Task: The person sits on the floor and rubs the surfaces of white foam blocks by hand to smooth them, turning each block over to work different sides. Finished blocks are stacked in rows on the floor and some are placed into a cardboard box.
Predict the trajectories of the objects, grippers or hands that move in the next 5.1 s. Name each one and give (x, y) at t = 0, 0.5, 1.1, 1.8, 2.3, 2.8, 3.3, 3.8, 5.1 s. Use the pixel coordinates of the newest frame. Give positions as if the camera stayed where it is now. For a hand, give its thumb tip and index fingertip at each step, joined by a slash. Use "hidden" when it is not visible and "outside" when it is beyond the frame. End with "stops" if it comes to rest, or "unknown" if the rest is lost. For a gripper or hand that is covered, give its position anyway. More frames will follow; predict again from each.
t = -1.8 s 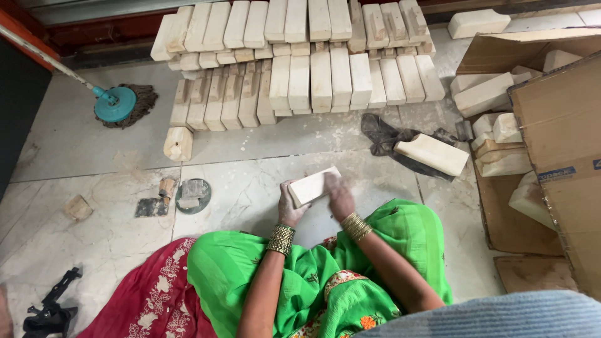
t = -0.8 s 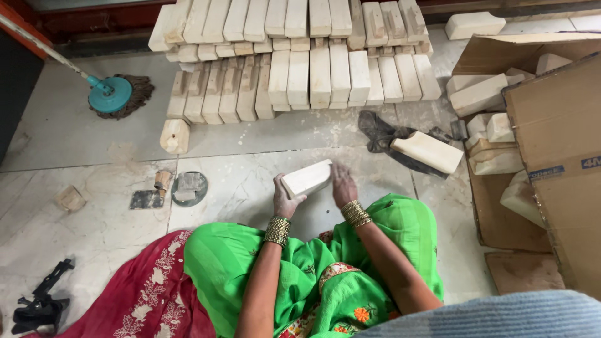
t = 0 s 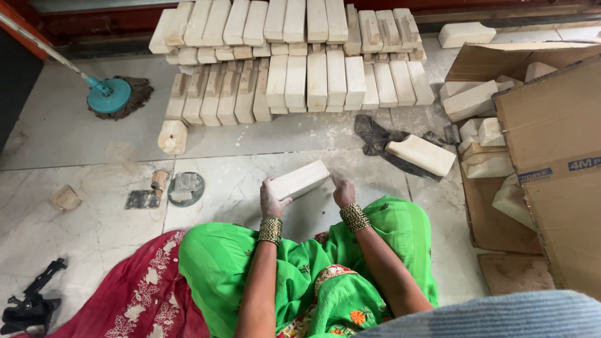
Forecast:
white foam block: (300, 180) (305, 181) (302, 180) (307, 184) (307, 186) (310, 184) (312, 181) (314, 182) (300, 187)
left hand: (296, 197)/(273, 171) (303, 200)/(285, 168) (292, 173)/(291, 184) (293, 178)/(293, 187) (297, 178)/(299, 176) (300, 179)/(302, 173) (295, 175)/(301, 193) (294, 173)/(300, 193) (283, 199)/(278, 187)
right hand: (335, 178)/(324, 161) (332, 179)/(322, 163) (302, 209)/(290, 187) (314, 199)/(296, 176) (309, 171)/(299, 151) (314, 168)/(303, 147) (305, 190)/(294, 166) (314, 213)/(297, 193) (294, 198)/(283, 182)

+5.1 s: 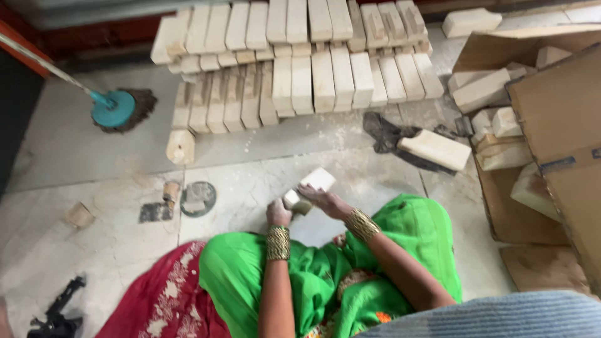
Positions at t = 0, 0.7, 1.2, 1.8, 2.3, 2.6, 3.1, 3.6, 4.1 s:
left hand: (294, 201)/(289, 190) (304, 204)/(298, 192) (300, 210)/(295, 193) (301, 207)/(295, 204) (302, 206)/(294, 201) (301, 206)/(294, 197) (303, 207)/(296, 193) (305, 208)/(282, 180) (312, 213)/(278, 174)
right hand: (306, 201)/(294, 185) (318, 179)/(316, 160) (315, 184)/(316, 163) (322, 176)/(326, 156) (318, 180)/(323, 158) (302, 213)/(305, 184) (301, 217)/(303, 187) (339, 171)/(341, 164) (339, 169)/(335, 166)

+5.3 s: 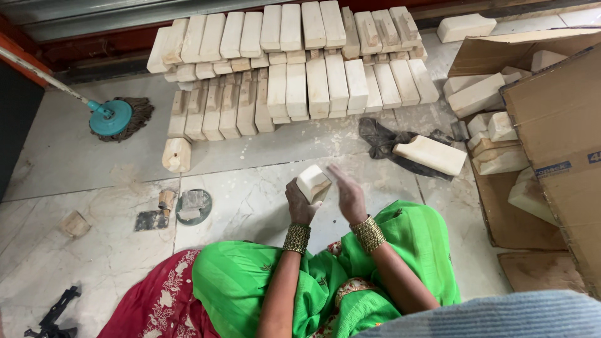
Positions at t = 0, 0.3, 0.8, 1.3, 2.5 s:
white foam block: (314, 183) (308, 182) (298, 180) (298, 186) (303, 189)
left hand: (324, 201)/(298, 172) (325, 191)/(296, 164) (297, 195)/(284, 163) (265, 180)/(292, 166) (274, 178)/(298, 172)
right hand: (338, 181)/(330, 165) (320, 205)/(305, 181) (302, 205)/(292, 179) (300, 213)/(290, 190) (308, 216)/(297, 194)

